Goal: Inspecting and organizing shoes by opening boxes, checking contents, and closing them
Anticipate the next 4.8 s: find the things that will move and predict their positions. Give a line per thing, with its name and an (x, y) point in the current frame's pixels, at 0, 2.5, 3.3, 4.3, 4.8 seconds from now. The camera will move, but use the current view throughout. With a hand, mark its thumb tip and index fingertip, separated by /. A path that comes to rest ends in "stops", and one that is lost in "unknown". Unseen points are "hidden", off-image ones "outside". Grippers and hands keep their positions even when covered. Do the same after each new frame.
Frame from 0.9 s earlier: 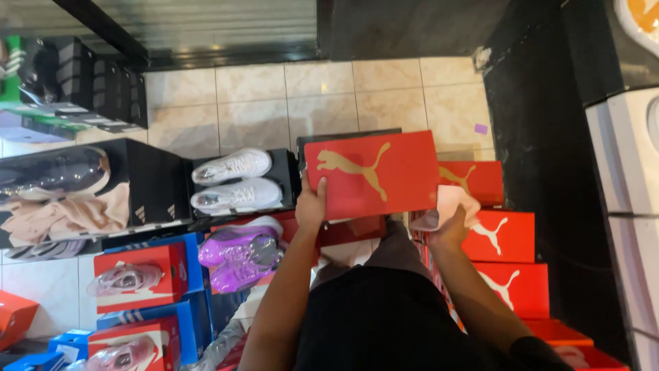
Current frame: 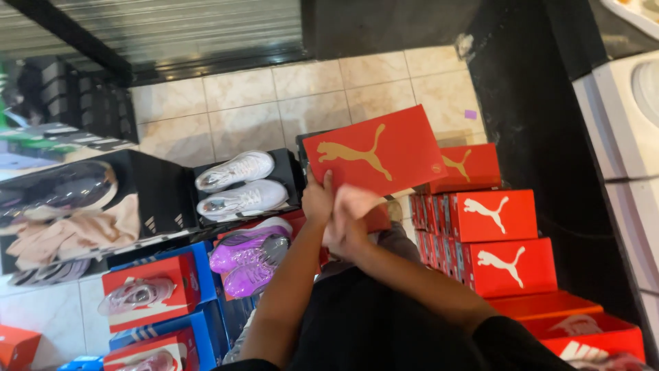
red Puma shoebox with gold logo: (374, 153) (344, 143) (343, 153) (348, 141) (366, 162)
small pink cloth: (353, 205) (381, 77) (276, 123) (396, 106) (280, 232)
left hand: (328, 172)/(307, 167) (397, 91)/(393, 69) (295, 117)/(278, 105) (407, 125)/(399, 102) (273, 243)/(273, 235)
right hand: (345, 203)/(324, 221) (399, 120)/(397, 105) (389, 124)/(387, 106) (401, 123)/(398, 108) (420, 149)/(408, 141)

